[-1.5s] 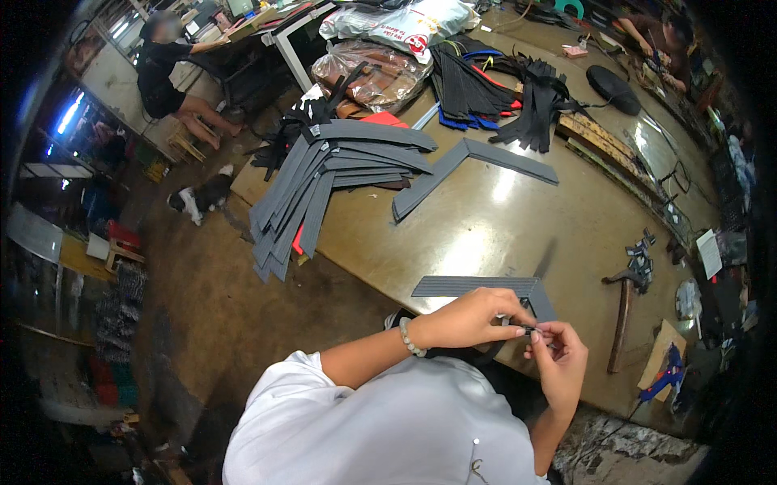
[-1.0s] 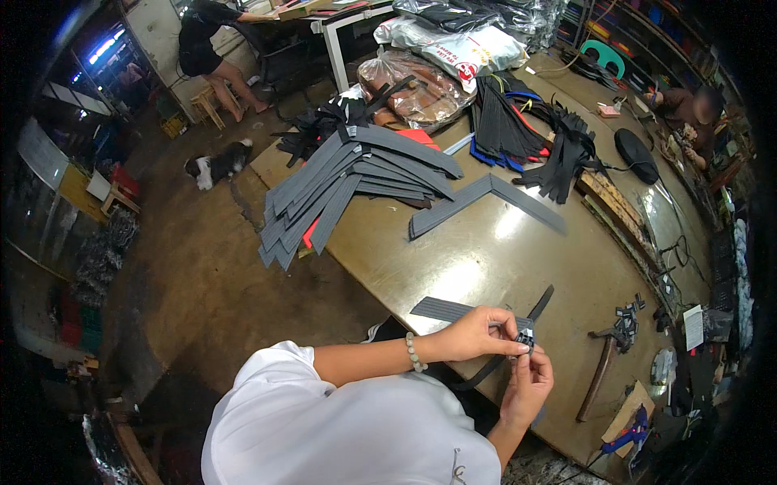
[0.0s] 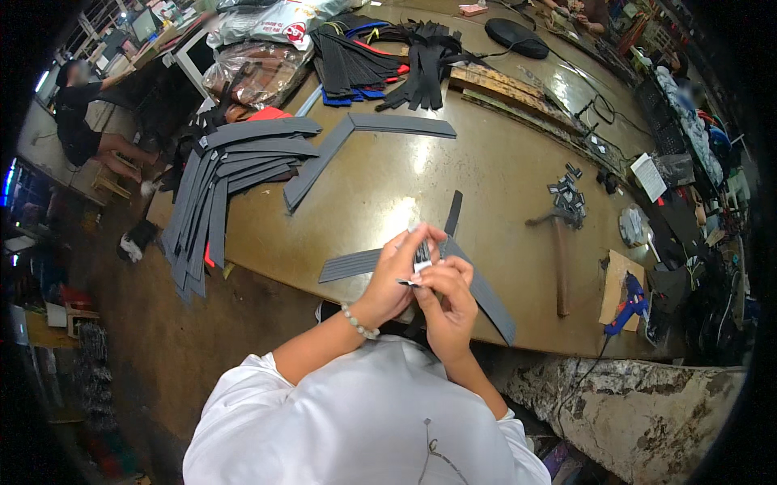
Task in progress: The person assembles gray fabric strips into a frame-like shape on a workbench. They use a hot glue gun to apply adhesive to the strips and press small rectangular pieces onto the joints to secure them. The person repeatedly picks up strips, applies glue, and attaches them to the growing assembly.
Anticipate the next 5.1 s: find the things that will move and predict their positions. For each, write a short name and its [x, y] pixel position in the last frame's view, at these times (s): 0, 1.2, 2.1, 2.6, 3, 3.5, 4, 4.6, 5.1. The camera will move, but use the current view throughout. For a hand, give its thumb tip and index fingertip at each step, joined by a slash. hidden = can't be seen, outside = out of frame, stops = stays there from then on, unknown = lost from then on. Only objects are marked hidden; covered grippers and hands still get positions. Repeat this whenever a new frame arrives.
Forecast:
black webbing strip: [450, 228] [450, 228] [450, 228] [450, 228] [450, 228] [450, 228] [450, 228] [453, 264] [445, 252]
small white label: [409, 283] [437, 269] [438, 259] [439, 269] [439, 249] [439, 251] stops
bunch of small white labels: [422, 258] [399, 261] [403, 259] [405, 271] [416, 248] [415, 246] [423, 258] [418, 262] [427, 263]
left hand: [417, 227]/[436, 240] [423, 276]/[419, 268] [429, 264]/[428, 254] [430, 272]/[430, 265] [435, 251]/[426, 246] [433, 253]/[423, 247] [435, 259]/[431, 246] [432, 264]/[430, 256] [434, 268]/[435, 252]
right hand: [414, 287]/[417, 279] [439, 275]/[434, 267] [444, 265]/[441, 256] [445, 274]/[441, 267] [444, 249]/[448, 253] [443, 252]/[450, 255] [441, 340]/[424, 303] [462, 261]/[459, 251] [460, 251]/[461, 245]

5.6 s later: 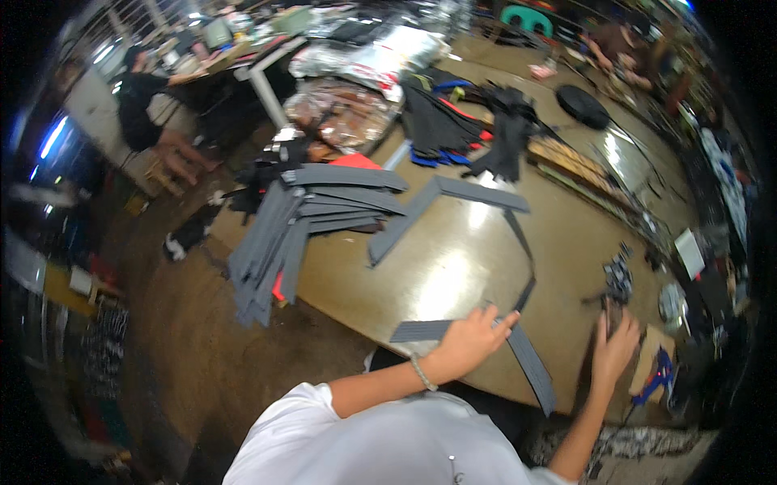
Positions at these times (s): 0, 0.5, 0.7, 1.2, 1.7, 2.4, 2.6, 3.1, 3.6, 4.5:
gray V-shaped fabric strap: [511, 331] [511, 331] [511, 331] [505, 325] [479, 231] [293, 183] stops
black webbing strip: [531, 276] [531, 276] [531, 276] [531, 276] [516, 216] [285, 181] stops
wooden-handled hammer: [609, 321] [545, 337] [520, 354] [608, 333] [603, 331] [601, 339] stops
black webbing strip: hidden hidden hidden hidden hidden hidden hidden [504, 152] [489, 130] [515, 276]
left hand: [505, 334]/[516, 313] [482, 315]/[487, 305] [477, 309]/[484, 301] [476, 328]/[473, 308] [436, 232]/[425, 223] [442, 163]/[437, 160] [512, 165]/[496, 168] [506, 160]/[500, 164] [485, 132]/[475, 138] [476, 374]/[477, 363]
right hand: [608, 312]/[624, 308] [535, 355]/[537, 365] [508, 372]/[520, 370] [600, 348]/[601, 344] [605, 338]/[615, 340] unknown

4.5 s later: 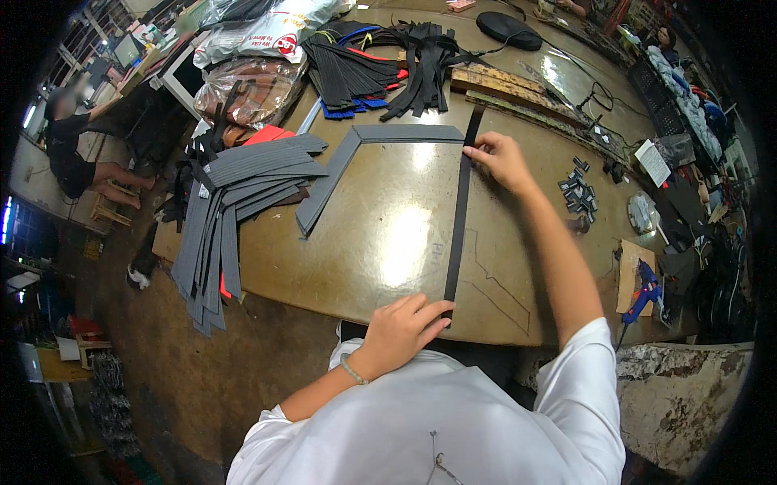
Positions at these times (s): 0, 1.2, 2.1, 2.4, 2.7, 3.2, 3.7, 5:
blue hot glue gun: [646, 291] [653, 270] [653, 277] [612, 238] [511, 251] [497, 239] [643, 232] [646, 282]
gray V-shaped fabric strap: [357, 132] [357, 132] [357, 132] [357, 132] [357, 132] [357, 132] [357, 132] [451, 237]
left hand: [446, 325]/[444, 313] [440, 335]/[442, 312] [439, 335]/[440, 313] [435, 337]/[436, 316] [433, 337]/[435, 318] [434, 339]/[435, 320] [414, 295]/[410, 262] [437, 257]/[427, 233]
right hand: [466, 152]/[468, 148] [651, 266]/[655, 272] [650, 270]/[663, 276] [613, 258]/[625, 239] [513, 263]/[529, 233] [501, 251]/[515, 221] [631, 242]/[648, 235] [460, 243]/[464, 229]

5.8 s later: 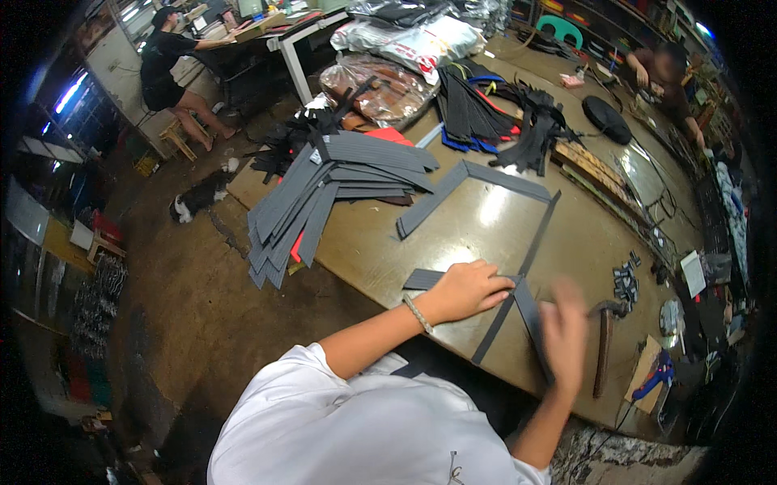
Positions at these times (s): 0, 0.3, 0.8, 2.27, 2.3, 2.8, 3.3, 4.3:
blue hot glue gun: [659, 375] [661, 371] [564, 294] [655, 380] stops
small black-and-white label: hidden hidden hidden hidden hidden [635, 273] [514, 330] [509, 284]
bunch of small white labels: hidden hidden hidden hidden hidden hidden [474, 323] [486, 281]
left hand: [503, 298]/[511, 286] [504, 298]/[516, 287] [495, 284]/[503, 276] [503, 477]/outside [517, 469]/outside outside [504, 332]/[504, 319] [505, 289]/[498, 276]
right hand: [558, 314]/[566, 297] [660, 365]/[674, 376] [561, 304]/[576, 296] [612, 277]/[613, 273] [612, 277]/[612, 273] [624, 266]/[623, 272] [515, 339]/[530, 322] [518, 320]/[526, 311]

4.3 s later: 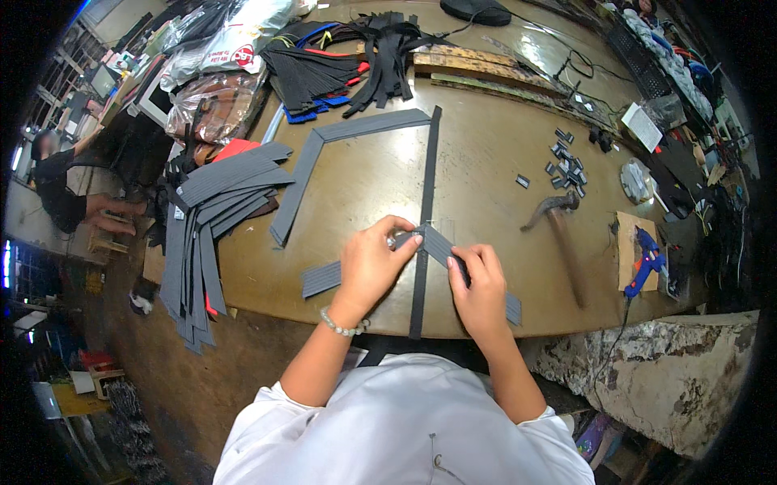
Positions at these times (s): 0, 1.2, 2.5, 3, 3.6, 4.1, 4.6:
wooden-handled hammer: [563, 240] [563, 240] [563, 240] [575, 223] [454, 270] [576, 237] [576, 237]
black webbing strip: [426, 221] [426, 226] [426, 211] [430, 207] [430, 207] [464, 200] [452, 218]
gray V-shaped fabric strap: [427, 238] [425, 241] [425, 241] [425, 241] [425, 241] [439, 236] [438, 260]
bunch of small white labels: [393, 241] [393, 251] hidden hidden [379, 261] [384, 255] [390, 249]
left hand: [418, 241]/[404, 229] [416, 242]/[414, 234] [412, 244]/[413, 231] [401, 254]/[401, 239] [398, 254]/[395, 236] [424, 266]/[426, 259] [423, 249]/[416, 243]
right hand: [450, 266]/[454, 252] [429, 220]/[430, 219] [443, 278]/[429, 243] [568, 229]/[586, 229] [459, 272]/[479, 271] [529, 243]/[528, 235] [431, 257]/[429, 253]

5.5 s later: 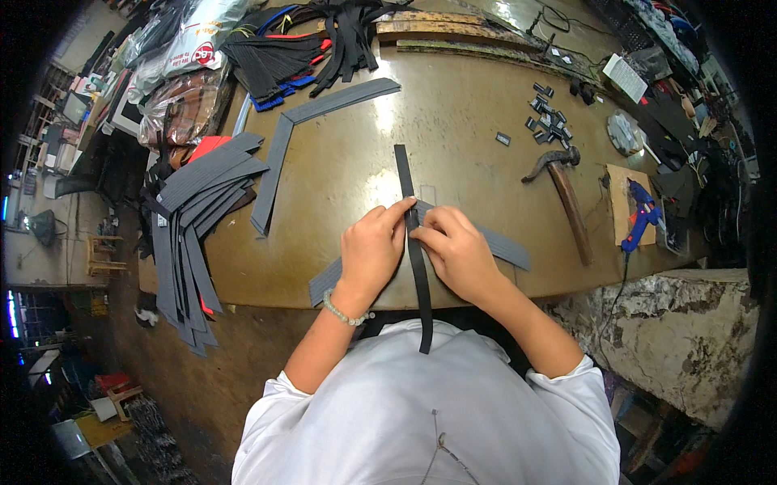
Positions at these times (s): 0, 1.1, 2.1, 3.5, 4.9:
blue hot glue gun: [642, 213] [466, 178] [641, 221] stops
small white label: hidden hidden [385, 232] [426, 242] [420, 209]
left hand: [402, 217]/[410, 202] [400, 224]/[401, 215] [325, 193]/[389, 160] [414, 242]/[417, 239] [413, 209]/[399, 211]
right hand: [428, 248]/[420, 237] [466, 192]/[479, 160] [570, 216]/[565, 211] [441, 252]/[432, 233] [426, 212]/[438, 215]

